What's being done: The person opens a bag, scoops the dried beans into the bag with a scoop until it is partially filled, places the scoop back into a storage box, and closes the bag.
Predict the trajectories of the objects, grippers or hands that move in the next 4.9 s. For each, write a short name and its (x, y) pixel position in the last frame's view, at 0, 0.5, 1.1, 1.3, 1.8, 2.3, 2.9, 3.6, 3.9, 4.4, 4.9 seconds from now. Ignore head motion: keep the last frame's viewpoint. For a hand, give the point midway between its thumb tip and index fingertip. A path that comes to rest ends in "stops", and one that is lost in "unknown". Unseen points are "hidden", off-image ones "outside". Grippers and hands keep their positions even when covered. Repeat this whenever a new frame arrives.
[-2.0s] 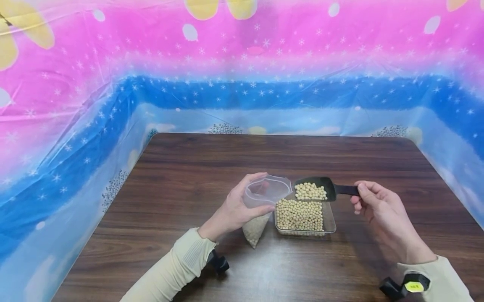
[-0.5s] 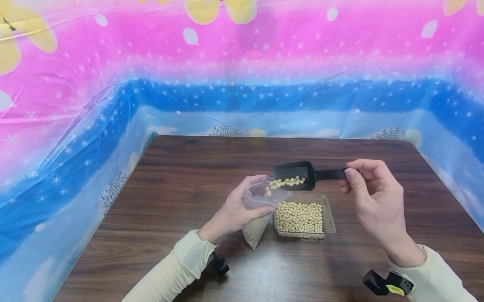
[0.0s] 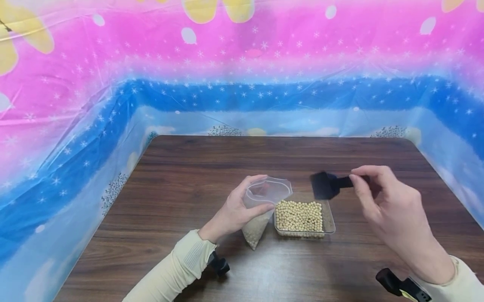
black plastic scoop: (330, 185) (324, 209) (309, 212) (310, 212) (315, 207) (330, 185) (307, 173) (306, 175) (308, 175) (327, 213) (319, 216)
right hand: (342, 175) (330, 193) (322, 202) (324, 201) (333, 199) (351, 183) (337, 165) (340, 165) (344, 165) (324, 194) (328, 198)

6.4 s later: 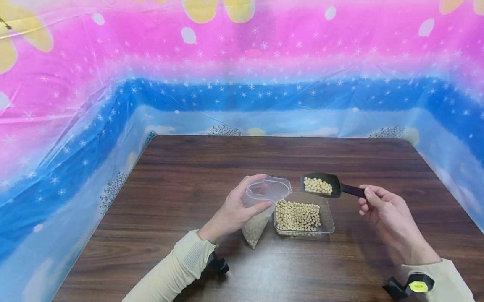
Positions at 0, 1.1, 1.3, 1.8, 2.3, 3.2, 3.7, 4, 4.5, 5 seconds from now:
black plastic scoop: (330, 186) (309, 171) (308, 171) (308, 172) (316, 173) (313, 208) (303, 210) (308, 205) (329, 190) (319, 175)
right hand: (350, 187) (342, 169) (343, 168) (344, 167) (345, 173) (327, 194) (320, 200) (327, 197) (347, 185) (349, 173)

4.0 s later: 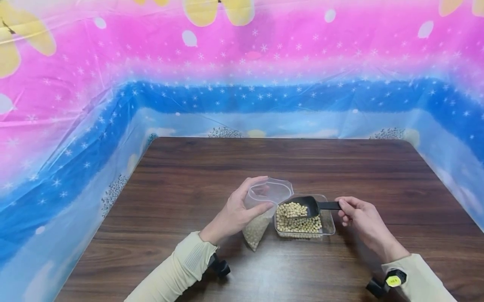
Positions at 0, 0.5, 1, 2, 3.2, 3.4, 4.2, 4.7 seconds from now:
black plastic scoop: (309, 206) (329, 191) (319, 176) (307, 178) (325, 213) (320, 214) (306, 216) (320, 199)
right hand: (328, 198) (347, 186) (349, 174) (343, 173) (327, 191) (327, 193) (323, 204) (339, 194)

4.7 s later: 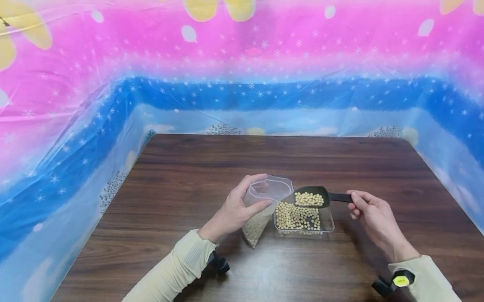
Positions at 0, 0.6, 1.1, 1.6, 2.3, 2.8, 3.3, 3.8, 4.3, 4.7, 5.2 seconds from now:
black plastic scoop: (320, 197) (316, 174) (308, 174) (309, 176) (322, 204) (298, 209) (307, 201) (327, 177) (309, 173) (306, 174) (320, 197)
right hand: (338, 191) (343, 170) (338, 167) (342, 168) (327, 185) (315, 196) (326, 195) (349, 175) (338, 165) (338, 164) (336, 180)

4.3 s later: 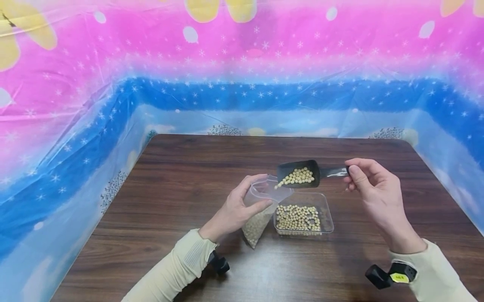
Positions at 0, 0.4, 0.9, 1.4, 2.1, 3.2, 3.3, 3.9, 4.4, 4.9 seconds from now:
clear plastic zip bag: (262, 210) (261, 210) (262, 209) (259, 210) (253, 206) (248, 192) (248, 194) (248, 198) stops
black plastic scoop: (309, 174) (307, 175) (321, 197) (307, 212) (298, 218) stops
left hand: (263, 188) (264, 188) (264, 183) (259, 180) (244, 168) (233, 180) (233, 180) (228, 181) (237, 182) (238, 184)
right hand: (338, 165) (339, 165) (337, 181) (325, 197) (265, 198) (260, 183) (261, 183) (263, 182) (251, 180) (241, 183)

